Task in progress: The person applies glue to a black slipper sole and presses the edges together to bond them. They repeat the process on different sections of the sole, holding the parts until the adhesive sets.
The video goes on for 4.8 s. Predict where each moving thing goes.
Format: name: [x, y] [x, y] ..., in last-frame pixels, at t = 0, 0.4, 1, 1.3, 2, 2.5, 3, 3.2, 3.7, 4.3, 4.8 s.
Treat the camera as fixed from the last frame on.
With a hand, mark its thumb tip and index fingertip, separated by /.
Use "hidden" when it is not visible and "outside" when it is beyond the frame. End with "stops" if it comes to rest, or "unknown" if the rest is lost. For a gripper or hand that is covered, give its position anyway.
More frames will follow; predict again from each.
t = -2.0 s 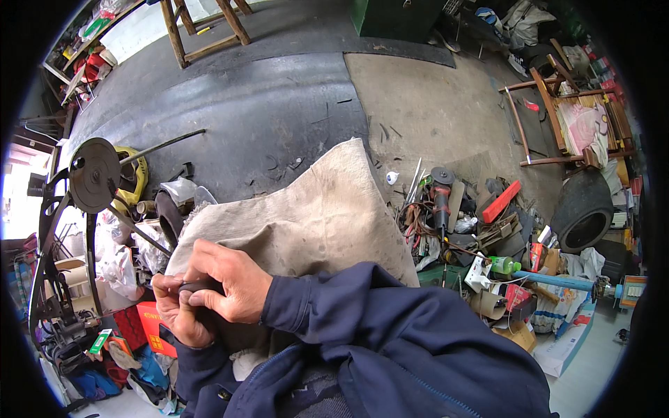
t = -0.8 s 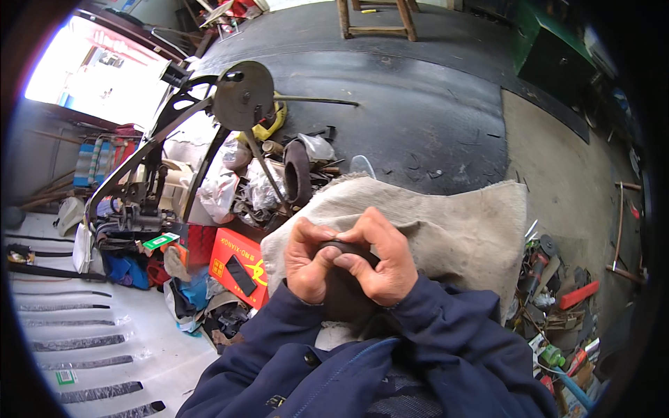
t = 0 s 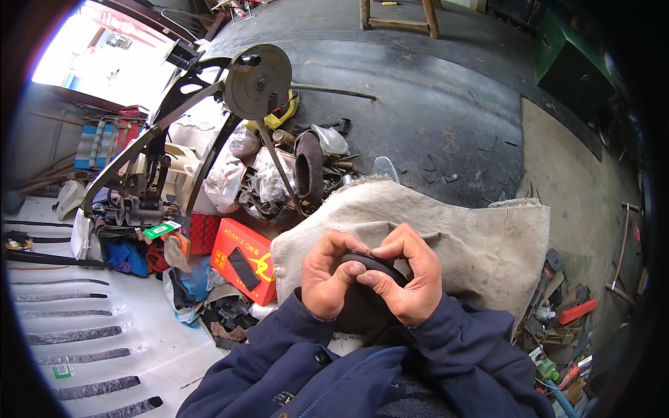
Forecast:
black slipper: [366, 298] [366, 301] [356, 285] [361, 300] [365, 300] [361, 296] [368, 296] [370, 292] [383, 288] [399, 281] [424, 281]
left hand: [364, 265]/[359, 250] [354, 263]/[354, 253] [339, 255]/[336, 244] [344, 254]/[344, 245] [357, 259]/[357, 248] [324, 256]/[334, 240] [366, 269]/[360, 232] [375, 261]/[364, 231] [385, 262]/[362, 213] [399, 286]/[364, 195] [410, 279]/[394, 203]
right hand: [360, 275]/[378, 257] [360, 273]/[377, 258] [356, 266]/[368, 255] [360, 267]/[375, 255] [364, 266]/[377, 257] [370, 272]/[366, 251] [377, 273]/[372, 240] [378, 271]/[374, 239] [390, 263]/[378, 231] [421, 249]/[397, 221] [453, 245]/[433, 219]

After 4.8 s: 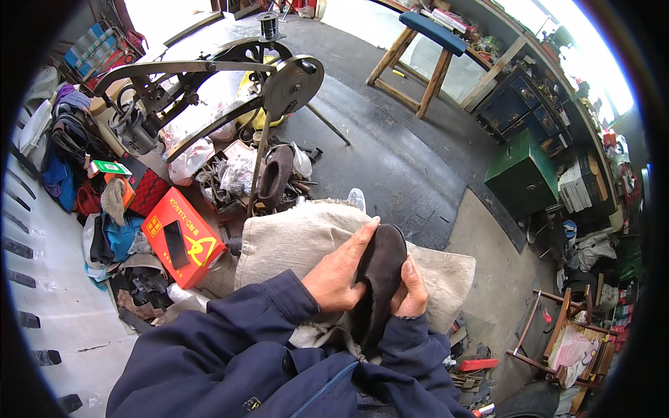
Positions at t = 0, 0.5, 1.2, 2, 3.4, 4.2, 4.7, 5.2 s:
black slipper: [378, 284] [376, 290] [362, 295] [366, 297] [353, 284] stops
left hand: [365, 282]/[374, 219] [372, 267]/[381, 219] [373, 264]/[370, 237] [373, 265]/[368, 237] [361, 254]/[360, 242] [359, 248]/[361, 238] [356, 250]/[357, 237] [357, 252]/[357, 231]
right hand: [409, 259]/[392, 241] [400, 268]/[389, 247] [377, 273]/[368, 258] [375, 256]/[370, 257] [362, 265]/[368, 255] [360, 258]/[367, 246] stops

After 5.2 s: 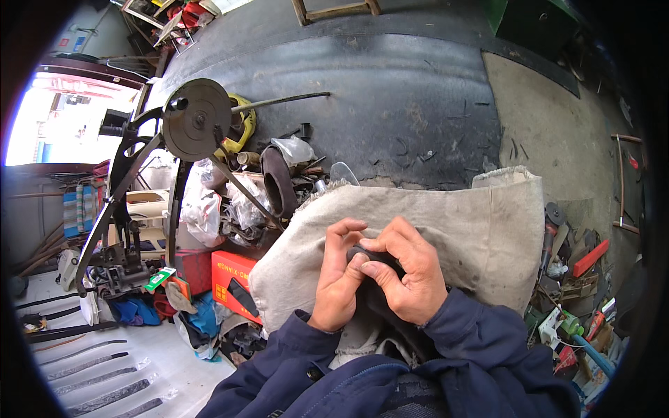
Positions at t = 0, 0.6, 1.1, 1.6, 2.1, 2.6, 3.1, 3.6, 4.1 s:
black slipper: [374, 301] [378, 306] [377, 307] [377, 310] [374, 304] [379, 305] [370, 296] [366, 286] [365, 287]
left hand: [367, 255]/[359, 223] [372, 271]/[363, 224] [374, 272]/[365, 224] [373, 273]/[366, 236] [359, 271]/[361, 255] [365, 268]/[372, 253] [354, 262]/[356, 251] [352, 254]/[346, 244] [342, 255]/[344, 241]
right hand: [370, 264]/[370, 248] [368, 279]/[368, 256] [364, 285]/[367, 256] [363, 289]/[375, 259] [364, 286]/[373, 262] [364, 283]/[386, 262] [354, 276]/[370, 255] [352, 268]/[364, 247] [350, 265]/[361, 244]

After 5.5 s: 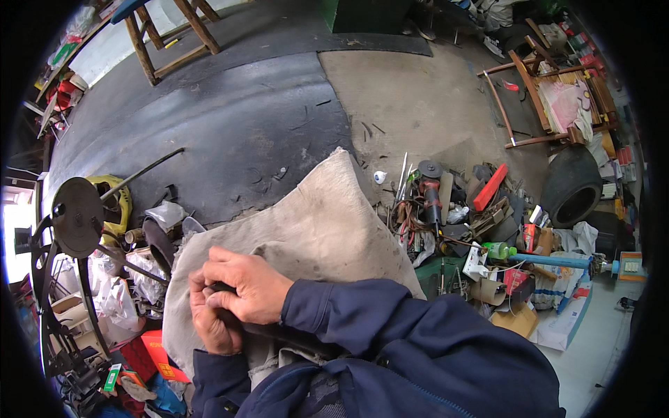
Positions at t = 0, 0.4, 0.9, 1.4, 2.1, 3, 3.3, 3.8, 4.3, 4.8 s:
black slipper: [267, 330] [266, 332] [269, 328] [265, 326] [262, 328] [276, 321] [275, 314] [274, 319] [271, 321] [268, 327]
left hand: [214, 297]/[207, 271] [212, 293]/[207, 269] [219, 288]/[217, 267] [222, 286]/[220, 269] [210, 290]/[209, 266] [239, 298]/[204, 237] [233, 296]/[200, 236] [260, 315]/[211, 240] [255, 314]/[213, 242] [240, 308]/[206, 245]
right hand: [213, 302]/[205, 287] [211, 304]/[209, 285] [221, 300]/[223, 282] [225, 298]/[227, 281] [229, 297]/[228, 283] [260, 304]/[256, 271] [266, 289]/[259, 265] [261, 270]/[260, 260] [256, 266]/[251, 265] [248, 278]/[246, 274]

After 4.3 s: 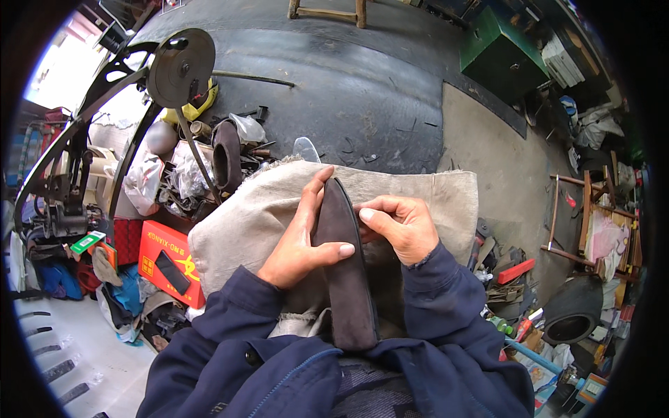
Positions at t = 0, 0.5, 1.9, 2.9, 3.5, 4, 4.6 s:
black slipper: [346, 266] [341, 270] [336, 282] [346, 278] [339, 277] [343, 278] [328, 280]
left hand: [350, 250]/[330, 170] [343, 237]/[323, 168] [332, 245]/[317, 187] [346, 246]/[325, 197] [327, 226]/[317, 196] [328, 228]/[313, 196] [315, 231]/[293, 203]
right hand: [364, 212]/[353, 209] [350, 218]/[343, 214] [337, 237]/[340, 237] [342, 221]/[338, 229] [346, 218]/[334, 219] [349, 222]/[336, 222] [485, 197]/[486, 176]

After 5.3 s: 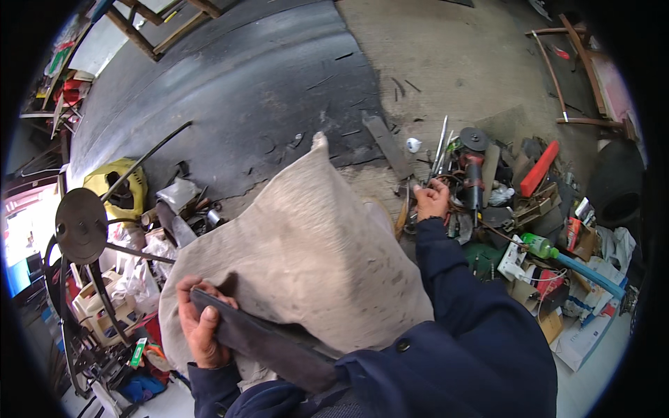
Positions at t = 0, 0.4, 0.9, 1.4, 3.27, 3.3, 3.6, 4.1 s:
black slipper: [263, 343] [266, 342] [261, 333] [251, 362] [234, 359] [234, 359] [234, 358] [241, 357]
small white glue bottle: [413, 145] [413, 145] [420, 129] hidden [156, 353] [156, 353] [148, 352] [62, 356]
left hand: [212, 309]/[196, 276] [217, 311]/[200, 276] [231, 309]/[209, 275] [218, 345]/[189, 311] unknown
right hand: [415, 186]/[430, 179] [412, 157]/[431, 144] [428, 129]/[433, 127] [310, 267]/[285, 186] [232, 350]/[222, 323] [232, 350]/[222, 323] [227, 347]/[215, 319] [236, 310]/[217, 263]

